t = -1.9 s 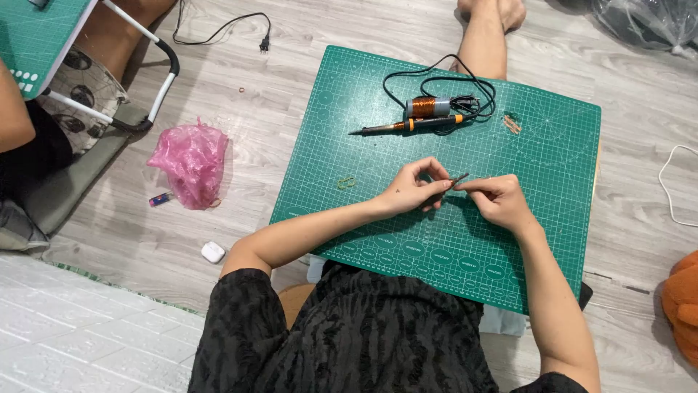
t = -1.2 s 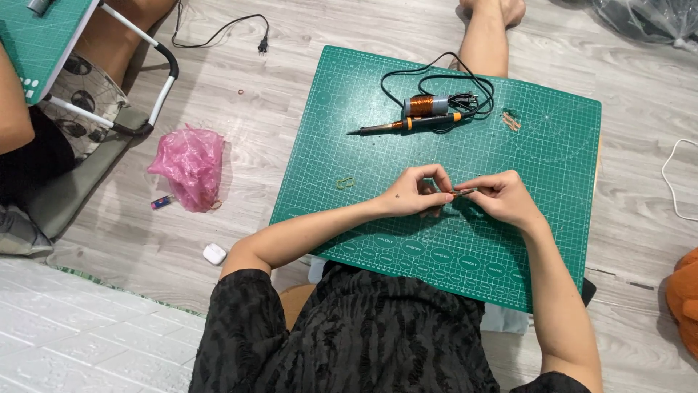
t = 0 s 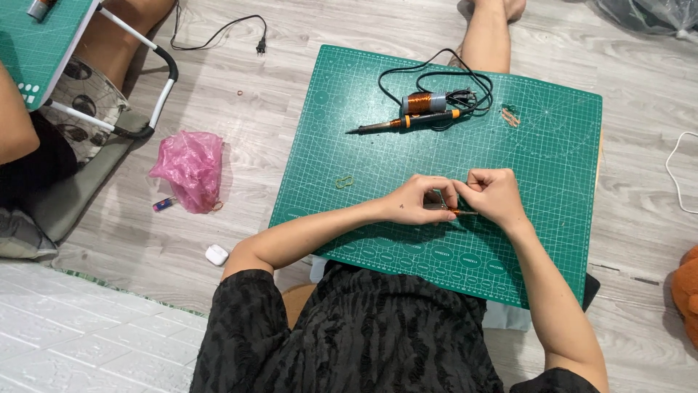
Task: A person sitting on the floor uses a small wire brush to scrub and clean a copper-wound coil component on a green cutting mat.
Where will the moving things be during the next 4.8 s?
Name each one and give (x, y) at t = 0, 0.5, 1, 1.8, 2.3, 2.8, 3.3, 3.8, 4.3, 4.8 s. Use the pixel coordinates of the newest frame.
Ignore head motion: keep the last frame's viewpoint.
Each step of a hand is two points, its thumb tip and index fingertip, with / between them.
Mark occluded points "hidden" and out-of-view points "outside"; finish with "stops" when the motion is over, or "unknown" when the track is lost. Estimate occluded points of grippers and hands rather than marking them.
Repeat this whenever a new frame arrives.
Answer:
dark-handled screwdriver-like tool wound with copper wire: (447, 210) (447, 211) (447, 209) (446, 206) (444, 199) (442, 193) (442, 190) (436, 179) (432, 172) (432, 172)
left hand: (454, 212)/(455, 205) (453, 215)/(455, 205) (451, 204)/(450, 179) (451, 201)/(451, 197) (451, 201)/(450, 190) (449, 194)/(448, 186) (449, 195)/(447, 187) (444, 180)/(440, 176) (441, 170)/(439, 169) (441, 169)/(439, 169)
right hand: (457, 186)/(476, 198) (456, 182)/(486, 198) (455, 175)/(490, 196) (454, 175)/(495, 193) (455, 172)/(496, 191) (463, 166)/(495, 193) (463, 167)/(496, 193) (466, 164)/(498, 193) (472, 172)/(504, 196) (471, 182)/(503, 202)

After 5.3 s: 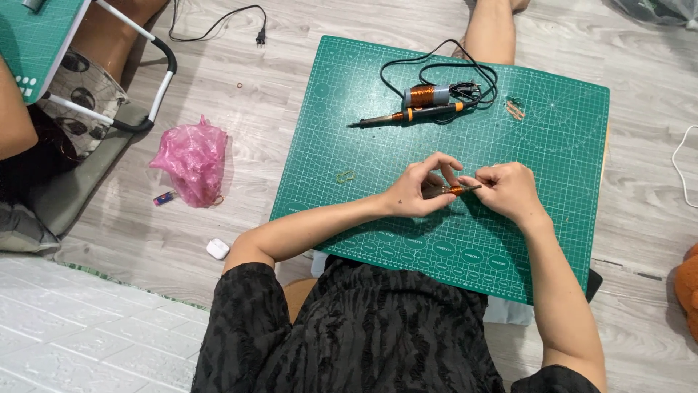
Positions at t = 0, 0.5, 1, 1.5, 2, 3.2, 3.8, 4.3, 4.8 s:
dark-handled screwdriver-like tool wound with copper wire: (446, 190) (446, 195) (449, 201) (448, 197) (447, 194) (444, 183) (443, 186) (445, 205) (448, 201)
left hand: (453, 195)/(460, 167) (453, 198)/(462, 180) (458, 200)/(464, 186) (454, 202)/(468, 164) (454, 194)/(461, 173) (445, 175)/(450, 170) (448, 184)/(447, 188) (448, 208)/(445, 212) (449, 211)/(455, 198)
right hand: (464, 177)/(497, 197) (460, 176)/(491, 195) (459, 172)/(489, 182) (460, 176)/(489, 179) (469, 166)/(490, 176) (463, 178)/(457, 182) (464, 165)/(466, 168) (457, 176)/(459, 179) (456, 177)/(465, 180)

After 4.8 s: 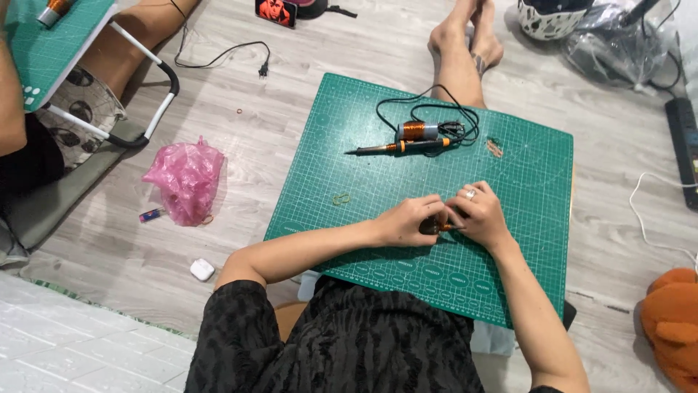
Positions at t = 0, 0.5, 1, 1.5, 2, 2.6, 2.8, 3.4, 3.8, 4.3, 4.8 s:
dark-handled screwdriver-like tool wound with copper wire: (434, 226) (429, 224) (427, 219) (427, 217) (422, 205) (431, 210) (433, 211) (433, 216) (432, 219) stops
left hand: (435, 235)/(441, 223) (431, 232)/(436, 219) (435, 232)/(438, 209) (432, 230)/(440, 207) (434, 212)/(439, 200) (446, 220)/(449, 202) (444, 223)/(447, 199) (441, 227)/(446, 209) (440, 230)/(451, 211) (435, 234)/(443, 219) (436, 234)/(444, 217)

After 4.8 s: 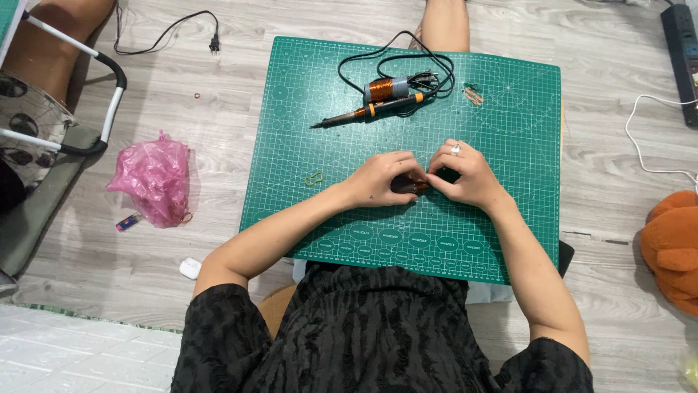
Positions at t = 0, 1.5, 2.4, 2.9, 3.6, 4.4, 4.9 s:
dark-handled screwdriver-like tool wound with copper wire: (407, 186) (405, 176) (407, 170) (410, 172) (411, 206) stops
left hand: (415, 196)/(421, 177) (416, 177)/(422, 167) (414, 173)/(422, 163) (416, 178)/(424, 162) (418, 213)/(429, 200) (414, 211)/(420, 196) (425, 213)/(423, 202)
right hand: (423, 173)/(432, 175) (429, 167)/(430, 166) (429, 173)/(438, 150) (425, 176)/(425, 176) stops

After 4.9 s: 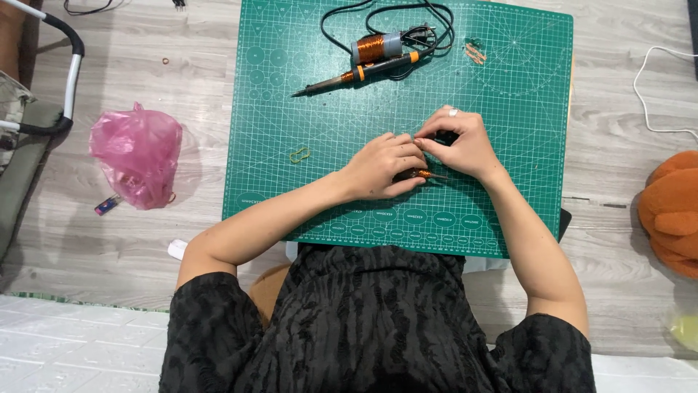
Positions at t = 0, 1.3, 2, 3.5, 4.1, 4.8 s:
dark-handled screwdriver-like tool wound with copper wire: (409, 174) (402, 162) (404, 156) (389, 144) (382, 135) (385, 136)
left hand: (425, 180)/(423, 168) (415, 162)/(420, 163) (413, 158)/(426, 161) (404, 134)/(405, 122) (389, 103)/(402, 103) (391, 109)/(402, 113)
right hand: (419, 139)/(419, 138) (429, 154)/(430, 154) (426, 171)/(430, 156) (417, 128)/(429, 138) (415, 129)/(425, 140) (414, 132)/(424, 142)

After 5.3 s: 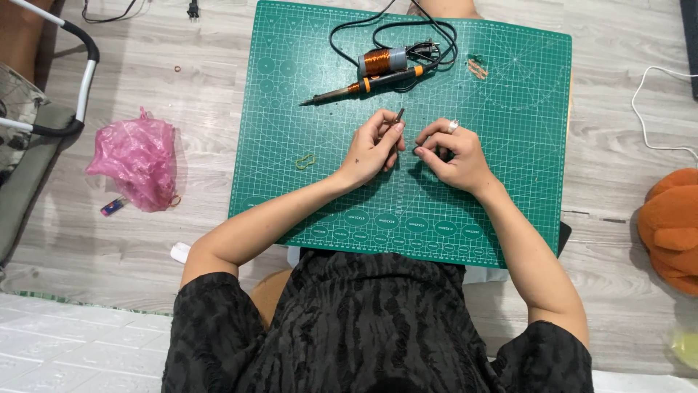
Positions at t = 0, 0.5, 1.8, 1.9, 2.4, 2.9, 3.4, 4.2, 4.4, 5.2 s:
dark-handled screwdriver-like tool wound with copper wire: (388, 142) (387, 139) (379, 146) stops
left hand: (397, 124)/(405, 126) (395, 122)/(402, 123) (387, 114)/(397, 115) (385, 113)/(395, 113) (377, 106)/(389, 107) (369, 102)/(380, 106) (368, 102)/(377, 104) (377, 107)/(387, 110) stops
right hand: (419, 146)/(425, 158) (417, 140)/(423, 144) (402, 154)/(400, 156) (404, 151)/(400, 152) (394, 168)/(397, 172) (382, 178)/(385, 182) (413, 161)/(423, 165) (404, 152)/(414, 149) (391, 164)/(397, 161) (385, 174)/(389, 177)

